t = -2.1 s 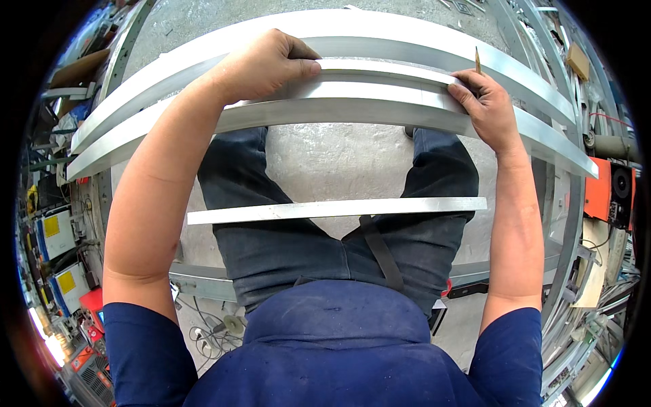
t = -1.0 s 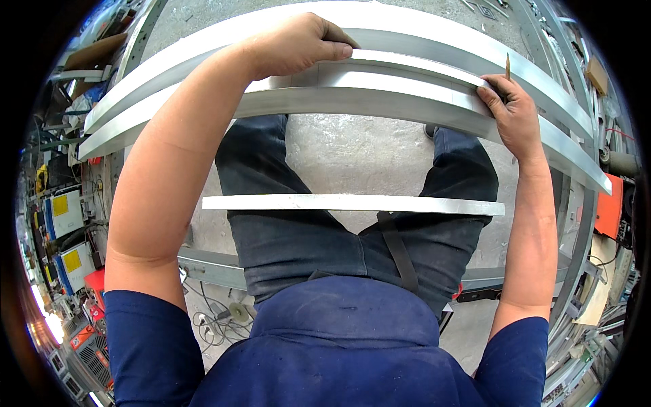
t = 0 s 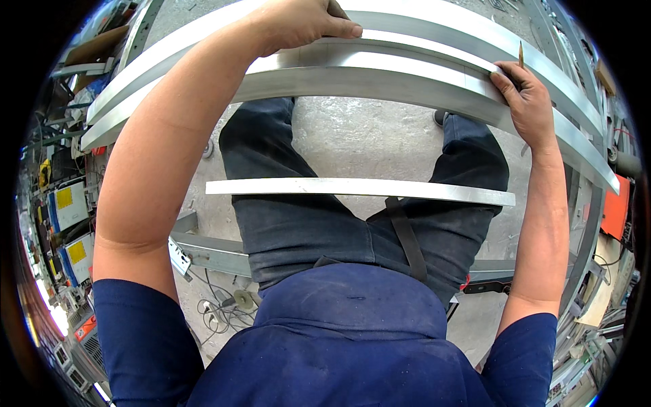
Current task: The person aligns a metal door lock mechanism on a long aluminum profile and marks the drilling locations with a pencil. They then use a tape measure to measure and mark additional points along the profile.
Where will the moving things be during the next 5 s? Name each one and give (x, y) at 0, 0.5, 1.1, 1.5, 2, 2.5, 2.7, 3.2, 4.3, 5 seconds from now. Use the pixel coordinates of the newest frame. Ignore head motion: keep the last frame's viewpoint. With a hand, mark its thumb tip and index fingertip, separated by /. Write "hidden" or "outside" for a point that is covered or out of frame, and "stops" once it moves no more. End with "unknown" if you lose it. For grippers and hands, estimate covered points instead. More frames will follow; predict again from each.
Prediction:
wooden pencil: (521, 57) (520, 57) (519, 56) (564, 59) (379, 56) (368, 56) (463, 73) (537, 100) hidden hidden
steel combination square ruler: (417, 43) (415, 43) (413, 44) (428, 47) (422, 47) (420, 46) (415, 46) (419, 48) (390, 67) (383, 68)
left hand: (357, 34)/(342, 33) (357, 34)/(355, 28) (367, 35)/(362, 30) (372, 36)/(369, 30) (376, 42)/(374, 31) (370, 40)/(373, 34) (375, 39)/(373, 34) (363, 38)/(358, 34) (275, 74)/(264, 57) (276, 74)/(267, 56)
right hand: (492, 74)/(492, 65) (490, 74)/(491, 66) (488, 73)/(490, 66) (576, 71)/(547, 46) (354, 59)/(350, 49) (350, 58)/(349, 52) (455, 71)/(448, 60) (526, 84)/(533, 69) (494, 106)/(502, 90) (498, 107)/(502, 90)

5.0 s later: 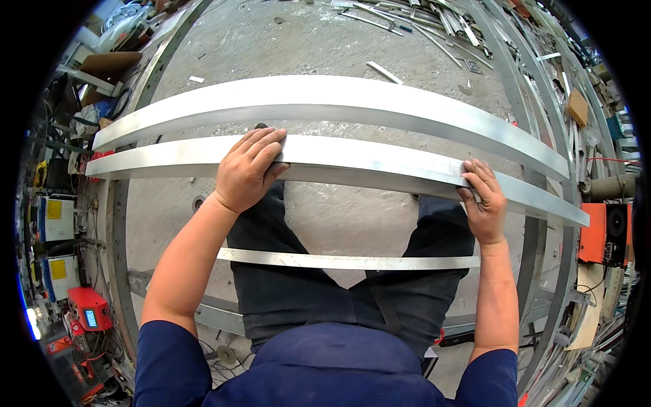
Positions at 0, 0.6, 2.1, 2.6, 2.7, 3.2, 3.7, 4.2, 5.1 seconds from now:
wooden pencil: hidden (472, 160) (472, 162) (454, 130) (418, 125) (336, 132) (526, 166) (454, 246) (554, 287)
steel combination square ruler: (368, 166) (373, 164) (379, 164) (371, 164) (370, 163) (363, 166) (383, 168) (370, 133) (165, 237)
thin aluminum square tube: (346, 263) (346, 263) (346, 263) (346, 263) (346, 263) (346, 263) (346, 263) (355, 261) (569, 207)
left hand: (283, 163)/(277, 147) (284, 160)/(275, 147) (342, 164)/(308, 149) (337, 167)/(308, 148) (339, 167)/(307, 151) (338, 169)/(305, 151) (339, 168)/(308, 145) (292, 160)/(284, 149) (176, 241)/(187, 248)
right hand: (461, 189)/(465, 174) (461, 187)/(465, 173) (459, 187)/(465, 172) (455, 128)/(436, 125) (414, 118)/(401, 123) (332, 136)/(336, 136) (522, 161)/(518, 164) (437, 262)/(445, 248) (527, 295)/(540, 285)

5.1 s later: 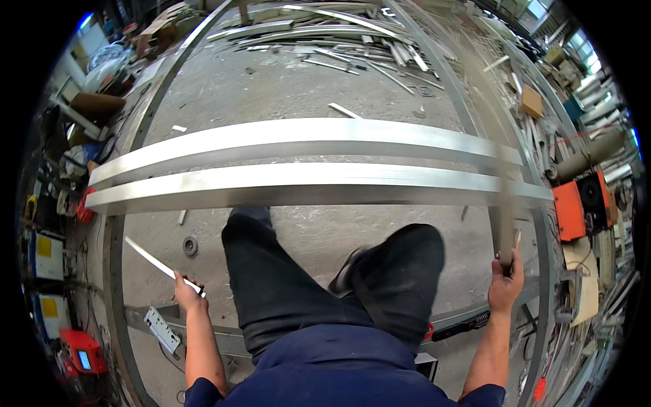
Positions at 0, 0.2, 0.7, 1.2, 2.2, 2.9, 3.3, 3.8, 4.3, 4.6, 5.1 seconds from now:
wooden pencil: (517, 244) (497, 264) (451, 302) (463, 264) (477, 170) (419, 220) (415, 199) (420, 191) (425, 182) (428, 177) (420, 177)
steel combination square ruler: (163, 267) (174, 275) (185, 274) (213, 274) (180, 276) (156, 262) (160, 232) (148, 221) (160, 213) stops
thin aluminum square tube: (505, 173) (551, 226) (470, 284) (443, 264) (434, 279) stops
long wide aluminum profile: (323, 184) (323, 184) (323, 184) (323, 184) (311, 183) (302, 228) (281, 202) (258, 196) (234, 197) (236, 196) (356, 192)
metal door lock mechanism: (163, 331) (163, 331) (163, 331) (163, 331) (163, 331) (163, 331) (163, 331) (163, 331) (163, 331) (163, 328) (142, 314)
left hand: (173, 270)/(184, 276) (176, 273)/(184, 278) (186, 273)/(192, 276) (216, 282)/(220, 284) (193, 275)/(197, 282) (171, 244)/(181, 252) (180, 217)/(185, 227) (178, 228)/(183, 239) (164, 260)/(152, 271) (177, 321)/(161, 339) (154, 319)/(144, 318)
right hand: (494, 259)/(504, 248) (500, 255)/(502, 250) (456, 300)/(451, 298) (437, 263)/(435, 265) (445, 191)/(464, 174) (414, 248)/(415, 227) (407, 225)/(408, 205) (409, 217)/(419, 185) (407, 190)/(421, 169) (409, 190)/(422, 169) (399, 194)/(411, 173)

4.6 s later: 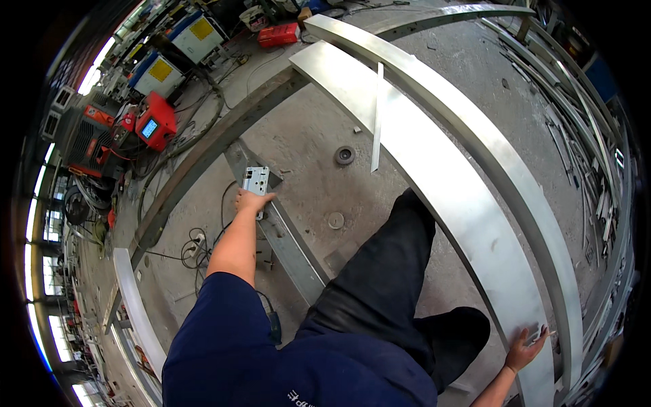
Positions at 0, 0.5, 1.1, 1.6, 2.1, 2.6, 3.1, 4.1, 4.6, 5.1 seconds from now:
wooden pencil: (544, 337) (542, 332) (507, 363) (502, 363) (506, 369) (505, 372) (522, 360) (523, 333) (525, 345) (534, 309)
long wide aluminum profile: (453, 188) (510, 278) stops
metal door lock mechanism: (255, 187) (256, 164) (491, 350) (467, 352) (504, 323) (506, 301) (506, 298) (505, 290) (505, 290) (504, 295)
left hand: (273, 195)/(240, 189) (262, 179)/(250, 165) (470, 329)/(481, 334) (449, 347)/(460, 321) (468, 308)/(510, 291) (479, 288)/(510, 272) (476, 283)/(512, 258) (496, 255)/(498, 221) (471, 290)/(517, 255) (474, 290)/(522, 261)
right hand: (528, 329)/(548, 327) (522, 324)/(543, 322) (494, 360)/(509, 353) (480, 373)/(489, 370) (492, 363)/(503, 363) (495, 363)/(505, 366) (511, 357)/(522, 355) (504, 341)/(512, 334) (514, 341)/(525, 335) (533, 306)/(530, 301)

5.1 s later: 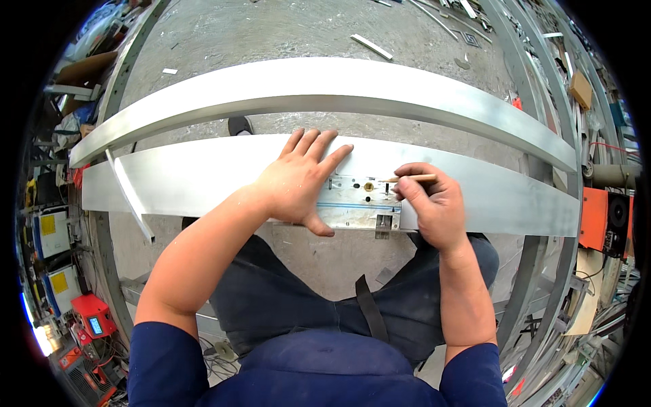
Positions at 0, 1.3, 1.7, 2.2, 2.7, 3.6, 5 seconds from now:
wooden pencil: (410, 179) (388, 200) (385, 185) (377, 196) (389, 204) (338, 188) (327, 180)
metal door lock mechanism: (356, 201) (353, 202) (351, 203) (348, 203) (342, 202) (331, 200) (327, 201)
right hand: (402, 181)/(395, 176) (376, 198)/(376, 190) (373, 188)/(375, 186) (370, 198)/(374, 194) (381, 202)/(377, 190) (331, 193)/(327, 183) (318, 187)/(317, 181)

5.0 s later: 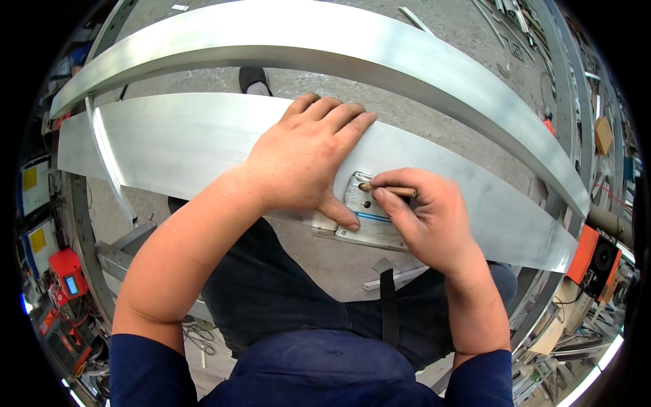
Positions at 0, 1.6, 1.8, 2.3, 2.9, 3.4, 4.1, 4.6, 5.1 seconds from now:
wooden pencil: (393, 190) (389, 193) (387, 194) (494, 234) (473, 246) (476, 238) (495, 228) (502, 229) (503, 239)
metal door lock mechanism: (381, 212) (391, 211) (390, 212) (402, 216) (406, 212) (401, 211) (396, 208) (207, 259) (171, 288)
left hand: (342, 211)/(366, 110) (347, 209)/(370, 112) (346, 208)/(370, 111) (341, 211)/(369, 108) (378, 238)/(438, 186) (380, 232)/(437, 185) (385, 231)/(431, 187) (214, 287)/(169, 235) (187, 300)/(155, 285)
right hand: (380, 196)/(378, 187) (399, 218)/(391, 202) (395, 214)/(391, 199) (490, 240)/(486, 220) (473, 243)/(463, 241) (477, 233)/(467, 234) (501, 223)/(489, 222) (507, 224)/(499, 220) (510, 234)/(502, 230)

